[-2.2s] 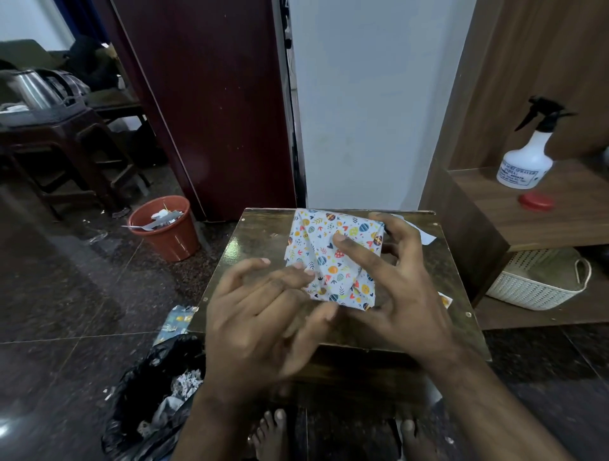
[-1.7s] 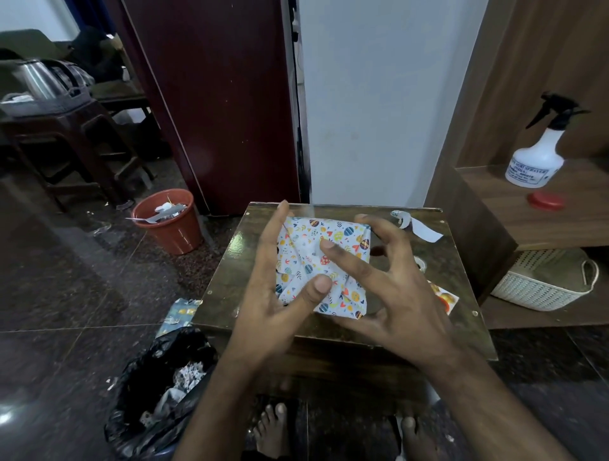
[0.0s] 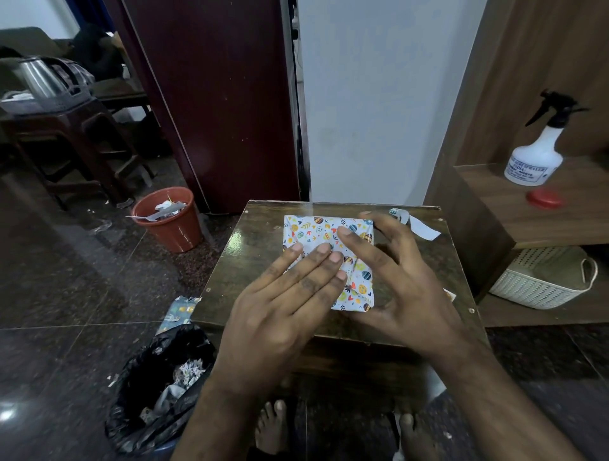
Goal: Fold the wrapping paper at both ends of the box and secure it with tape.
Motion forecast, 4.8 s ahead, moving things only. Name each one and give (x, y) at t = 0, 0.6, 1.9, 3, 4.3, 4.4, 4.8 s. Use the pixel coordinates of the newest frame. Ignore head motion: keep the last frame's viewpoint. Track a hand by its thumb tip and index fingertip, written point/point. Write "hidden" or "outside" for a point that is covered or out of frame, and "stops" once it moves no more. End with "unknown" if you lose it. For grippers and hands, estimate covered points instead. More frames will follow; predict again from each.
box wrapped in patterned paper: (329, 262) (325, 253) (260, 239) (328, 250) stops
left hand: (318, 287)/(337, 263) (299, 268)/(266, 213) (272, 255)/(226, 226) (331, 289)/(297, 210) (334, 265)/(322, 234) (335, 267)/(324, 237) (343, 273)/(324, 235)
right hand: (338, 295)/(344, 226) (325, 295)/(334, 230) (327, 265)/(325, 250) (342, 260)/(343, 231) (344, 257)/(337, 238) (345, 259)/(339, 238) (351, 259)/(344, 243)

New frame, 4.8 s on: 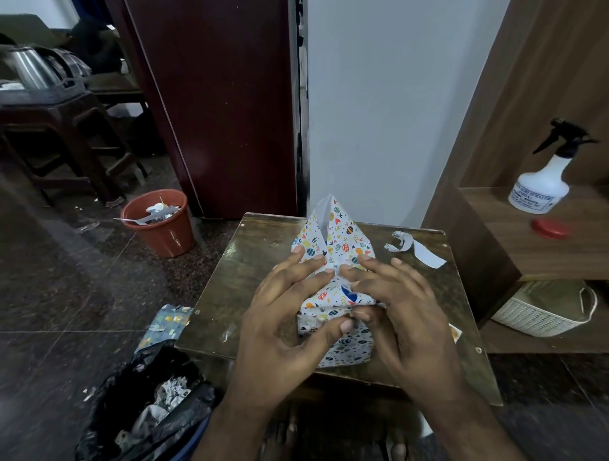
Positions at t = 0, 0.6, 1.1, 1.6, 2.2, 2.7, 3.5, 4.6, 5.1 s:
box wrapped in patterned paper: (333, 290) (336, 297) (337, 299) (340, 294) (339, 296) (337, 301) stops
left hand: (349, 316)/(329, 270) (345, 313)/(344, 272) (332, 313)/(351, 278) (340, 315)/(347, 273) (345, 322)/(347, 280) (326, 314)/(346, 281) (358, 316)/(348, 283) (309, 214)/(332, 224) (308, 217)/(329, 231)
right hand: (357, 300)/(351, 282) (353, 309)/(355, 296) (355, 320)/(366, 310) (361, 307)/(357, 308) (338, 324)/(339, 315) (350, 322)/(353, 320) (336, 227)/(347, 207) (358, 203)/(326, 214) (339, 220)/(324, 227)

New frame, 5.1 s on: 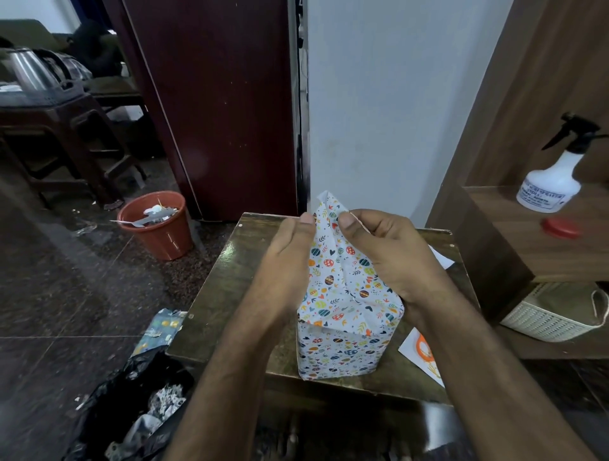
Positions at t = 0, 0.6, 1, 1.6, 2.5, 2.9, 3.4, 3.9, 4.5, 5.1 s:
box wrapped in patterned paper: (344, 302) (345, 304) (350, 307) (348, 309) (349, 316) (351, 322) (353, 330) (346, 329) (349, 326) (349, 324)
left hand: (308, 212)/(331, 227) (338, 212)/(323, 239) (344, 214)/(343, 235) (339, 220)/(330, 244) (329, 259)/(332, 239) (323, 264)/(332, 255) (336, 314)/(354, 283) (344, 314)/(344, 297) (336, 288)/(314, 261) (330, 297)/(318, 251)
right hand: (342, 215)/(326, 223) (337, 218)/(329, 224) (331, 199)/(325, 198) (329, 206)/(325, 201) (346, 248)/(342, 233) (375, 250)/(357, 261) (403, 279)/(357, 278) (360, 294)/(385, 311) (338, 280)/(359, 252) (344, 271)/(360, 250)

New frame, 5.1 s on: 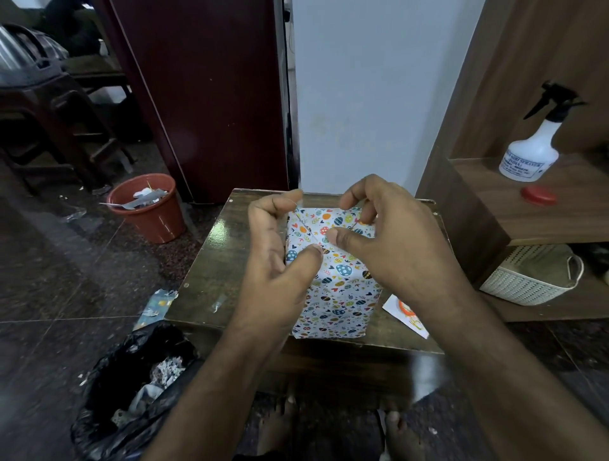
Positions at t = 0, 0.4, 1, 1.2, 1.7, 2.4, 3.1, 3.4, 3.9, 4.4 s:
box wrapped in patterned paper: (333, 276) (330, 275) (327, 271) (321, 260) (302, 239) (308, 231) stops
small roll of clear tape: hidden hidden hidden hidden (406, 259) (406, 259) (406, 259) (401, 258) (382, 257) (380, 289)
left hand: (315, 253)/(303, 208) (312, 251)/(331, 237) (326, 248)/(320, 227) (342, 302)/(296, 202) (308, 270)/(269, 196) (340, 289)/(301, 239) (389, 298)/(377, 264) (388, 312)/(381, 279) (384, 303)/(354, 248) (384, 298)/(374, 261)
right hand: (328, 229)/(343, 209) (337, 248)/(331, 222) (339, 284)/(325, 256) (336, 276)/(324, 235) (311, 254)/(302, 208) (349, 275)/(359, 219) (427, 270)/(415, 259) (405, 267)/(405, 260) (392, 256)/(386, 260) (405, 271)/(384, 289)

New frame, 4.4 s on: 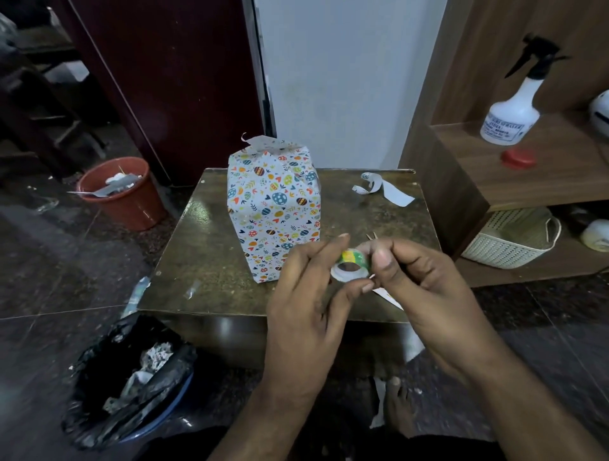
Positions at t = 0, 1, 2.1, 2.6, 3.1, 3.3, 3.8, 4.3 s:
small roll of clear tape: (350, 265) (341, 280) (327, 286) (328, 292) (329, 297) (318, 297) (301, 295) hidden
orange-handled scissors: (391, 270) (391, 270) (391, 270) (384, 267) (382, 238) (360, 245) (339, 308) (345, 302)
left hand: (354, 274)/(343, 237) (362, 276)/(345, 273) (345, 277)/(362, 255) (343, 274)/(356, 248) (328, 270)/(352, 248) (317, 274)/(340, 247) (300, 278)/(328, 246) (306, 276)/(328, 245)
right hand: (373, 246)/(354, 265) (373, 238)/(366, 257) (394, 241)/(387, 236) (399, 274)/(400, 265) (378, 255)/(389, 247) (355, 264)/(368, 243) (349, 333)/(341, 308) (363, 322)/(355, 312)

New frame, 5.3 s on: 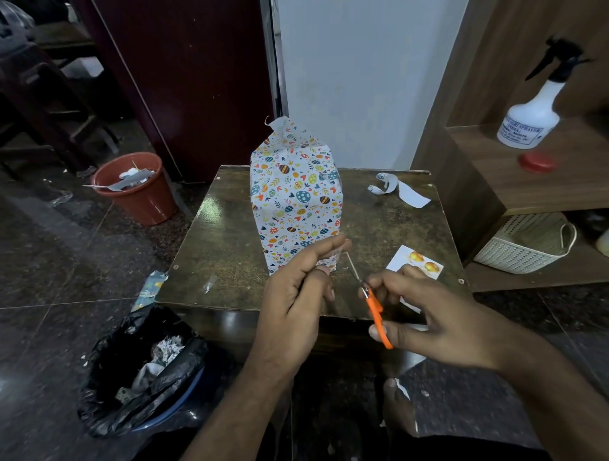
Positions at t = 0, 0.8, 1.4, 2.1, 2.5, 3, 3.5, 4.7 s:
small roll of clear tape: hidden hidden hidden (354, 268) (355, 266) (380, 265) (392, 253) hidden
orange-handled scissors: (370, 301) (391, 261) (406, 263) stops
cut piece of clear tape: (341, 253) (349, 251) (351, 247) (350, 244) hidden hidden hidden (338, 249)
left hand: (322, 273)/(343, 242) (334, 272)/(351, 243) (344, 270)/(348, 234) (357, 274)/(344, 226) (359, 273)/(344, 224) (385, 268)/(365, 210) (386, 280)/(365, 215) (322, 270)/(330, 228)
right hand: (373, 334)/(364, 305) (375, 256)/(380, 265) (351, 264)/(347, 276) (363, 249)/(363, 261) (375, 247)/(374, 261) (389, 246)/(378, 271) (385, 258)/(413, 223) (344, 242)/(347, 250)

